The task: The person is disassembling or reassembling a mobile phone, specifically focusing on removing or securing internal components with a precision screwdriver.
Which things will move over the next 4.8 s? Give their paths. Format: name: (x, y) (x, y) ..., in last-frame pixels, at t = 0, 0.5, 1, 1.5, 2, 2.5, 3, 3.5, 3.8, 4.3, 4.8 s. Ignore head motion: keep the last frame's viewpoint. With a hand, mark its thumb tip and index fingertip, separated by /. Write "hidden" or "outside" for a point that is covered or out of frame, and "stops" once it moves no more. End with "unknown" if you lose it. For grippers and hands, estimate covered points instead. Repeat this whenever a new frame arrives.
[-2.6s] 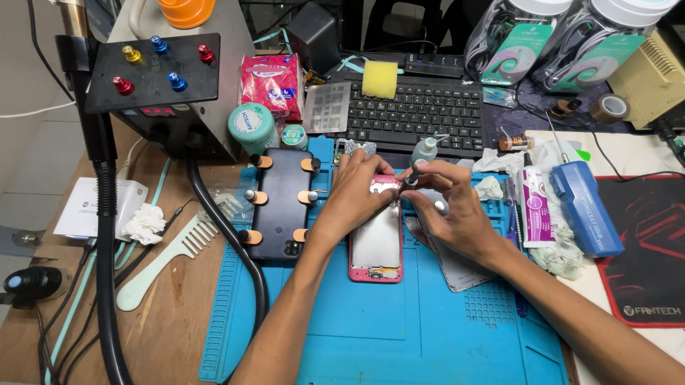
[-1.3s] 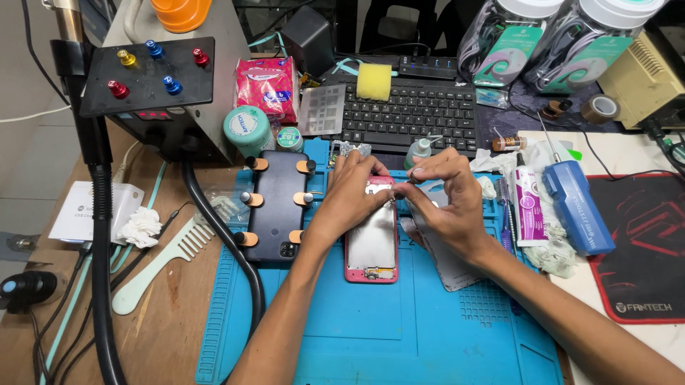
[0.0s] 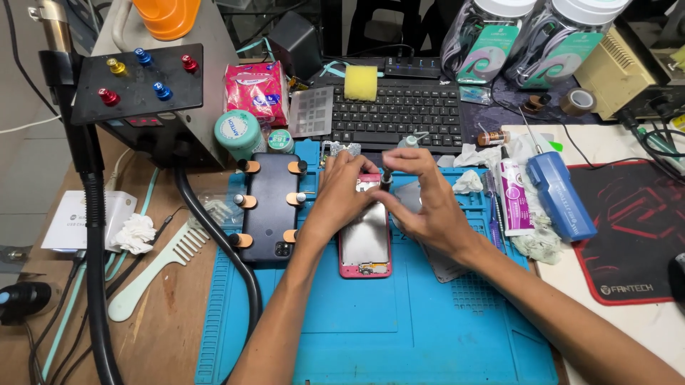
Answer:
black precision screwdriver: (386, 176) (386, 176) (460, 166) (498, 176) (497, 177) (498, 178) (506, 176) (524, 185) (521, 186) (506, 178) (411, 169)
left hand: (385, 193)/(374, 176) (381, 195)/(375, 178) (396, 183)/(395, 167) (430, 230)/(441, 221) (424, 219)/(436, 212) (428, 224)/(443, 221) (444, 211)/(442, 209) (453, 191)/(457, 200) (454, 191)/(458, 200) (423, 168)/(434, 161) (341, 174)/(359, 165)
right hand: (376, 194)/(386, 157) (381, 193)/(389, 157) (453, 173)/(458, 148) (487, 183)/(496, 161) (483, 190)/(490, 168) (483, 191)/(492, 170) (488, 189)/(499, 167) (511, 190)/(530, 179) (507, 192)/(525, 180) (496, 178)/(514, 168) (407, 179)/(437, 141)

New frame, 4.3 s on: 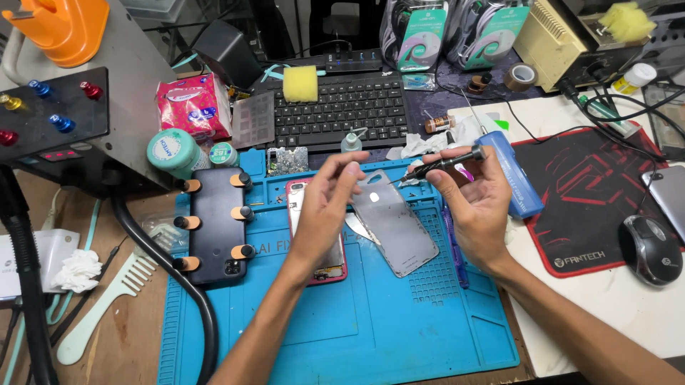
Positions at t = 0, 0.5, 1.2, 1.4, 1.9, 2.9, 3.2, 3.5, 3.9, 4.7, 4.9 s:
black precision screwdriver: (439, 166) (344, 169) (288, 182) (285, 182) (286, 181) (278, 186) (277, 183) (279, 184) (284, 183) (389, 164) (422, 168)
left hand: (354, 167)/(369, 157) (280, 182)/(298, 170) (282, 192)/(292, 185) (282, 192)/(290, 187) (282, 192)/(290, 185) (285, 194)/(291, 185) (283, 192)/(291, 186) (281, 192)/(293, 184) (279, 192)/(293, 183) (291, 192)/(301, 177) (338, 204)/(347, 194)
right hand: (429, 167)/(446, 154) (344, 180)/(364, 138) (297, 194)/(291, 164) (296, 191)/(290, 162) (297, 192)/(290, 162) (276, 197)/(281, 179) (281, 184)/(278, 170) (281, 181)/(286, 169) (287, 179)/(292, 166) (382, 174)/(389, 145) (414, 176)/(424, 151)

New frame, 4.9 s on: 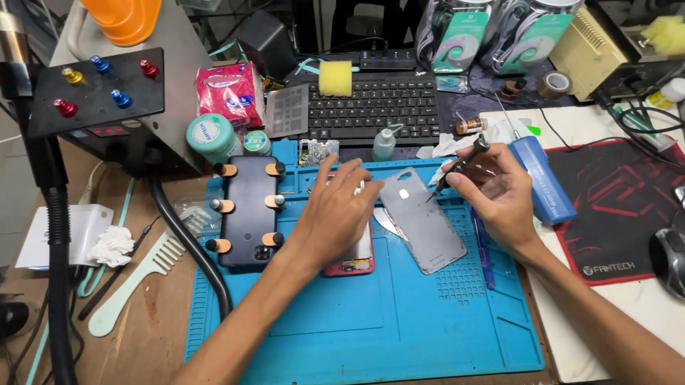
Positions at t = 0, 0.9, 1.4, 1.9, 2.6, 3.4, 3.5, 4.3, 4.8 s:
black precision screwdriver: (457, 168) (473, 168) (487, 170) (480, 183) (478, 186) (482, 188) (485, 187) (489, 182) (487, 181)
left hand: (369, 198)/(379, 188) (420, 220)/(428, 215) (421, 181)/(422, 188) (417, 181)/(422, 187) (419, 183)/(424, 190) (421, 184)/(426, 190) stops
right hand: (449, 175)/(460, 151) (463, 177)/(478, 150) (475, 174)/(498, 161) (467, 187)/(491, 176) (463, 190)/(487, 178) (465, 191)/(493, 182) (468, 189)/(496, 182) (478, 184)/(503, 173) (473, 184)/(497, 174)

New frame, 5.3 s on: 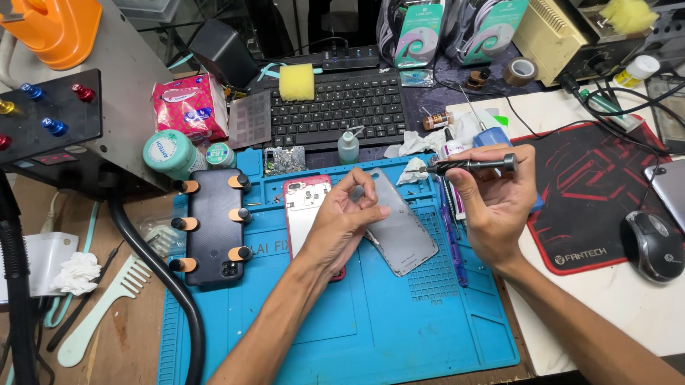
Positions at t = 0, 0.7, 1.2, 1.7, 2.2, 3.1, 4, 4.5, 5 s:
black precision screwdriver: (468, 166) (514, 149) (413, 172) (324, 179) (310, 184) (305, 185) (304, 179) (361, 162) (441, 168)
left hand: (391, 211)/(370, 198) (440, 190)/(435, 181) (309, 169)/(315, 161) (305, 196)/(300, 179) (304, 197)/(300, 179) (305, 197)/(300, 180) (306, 197)/(300, 180) (310, 189)/(305, 175) (370, 215)/(384, 206)
right hand: (454, 165)/(482, 158) (500, 148)/(533, 146) (406, 180)/(417, 159) (323, 190)/(335, 159) (313, 195)/(318, 169) (309, 176)/(309, 161) (306, 194)/(302, 158) (356, 175)/(367, 136) (433, 178)/(445, 150)

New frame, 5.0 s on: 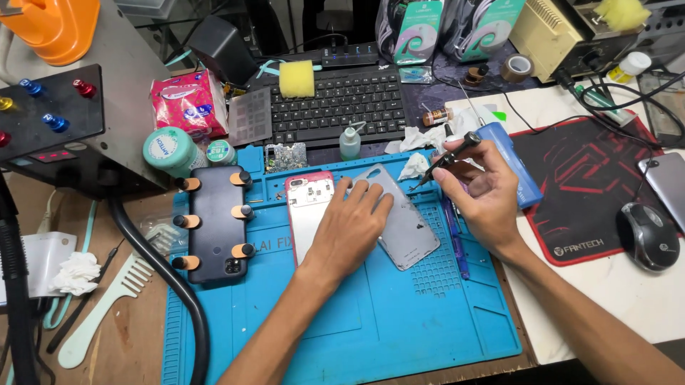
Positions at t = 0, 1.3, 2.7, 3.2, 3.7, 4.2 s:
black precision screwdriver: (445, 161) (438, 172) (438, 168) (350, 247) (350, 244) (349, 252)
left hand: (374, 210)/(388, 200) (402, 205)/(402, 201) (402, 194)/(403, 184) (340, 247)/(331, 172) (340, 253)/(333, 177) (339, 255)/(333, 176)
right hand: (437, 171)/(449, 144) (432, 182)/(441, 156) (431, 175)/(443, 153) (352, 266)/(356, 240) (357, 258)/(357, 231) (349, 266)/(356, 242)

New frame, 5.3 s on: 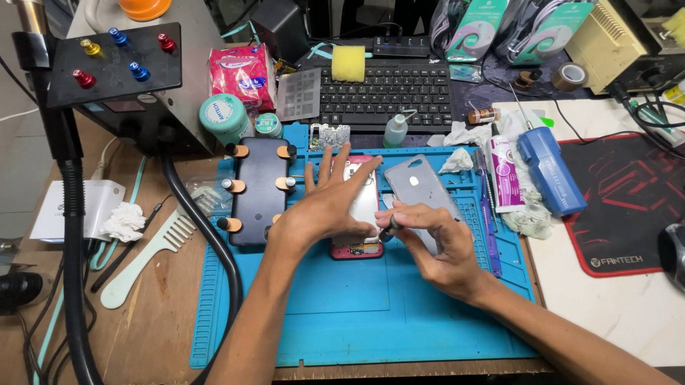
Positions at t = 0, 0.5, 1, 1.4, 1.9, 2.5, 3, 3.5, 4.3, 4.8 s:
black precision screwdriver: (390, 226) (386, 221) (467, 186) (506, 173) (500, 176) (470, 226) (496, 208) (504, 198) (414, 213) (371, 226)
left hand: (371, 239)/(376, 163) (368, 238)/(377, 164) (394, 224)/(412, 183) (440, 254)/(449, 232) (439, 241)/(451, 227) (430, 240)/(448, 229) (459, 246)/(458, 239) (456, 215)/(456, 216) (391, 210)/(382, 140) (359, 246)/(370, 160)
right hand: (389, 235)/(392, 222) (384, 241)/(386, 213) (457, 198)/(502, 154) (494, 179)/(551, 143) (487, 186)/(543, 148) (467, 241)/(462, 221) (487, 222)/(491, 200) (490, 209)/(505, 188) (410, 227)/(442, 191) (374, 243)/(380, 215)

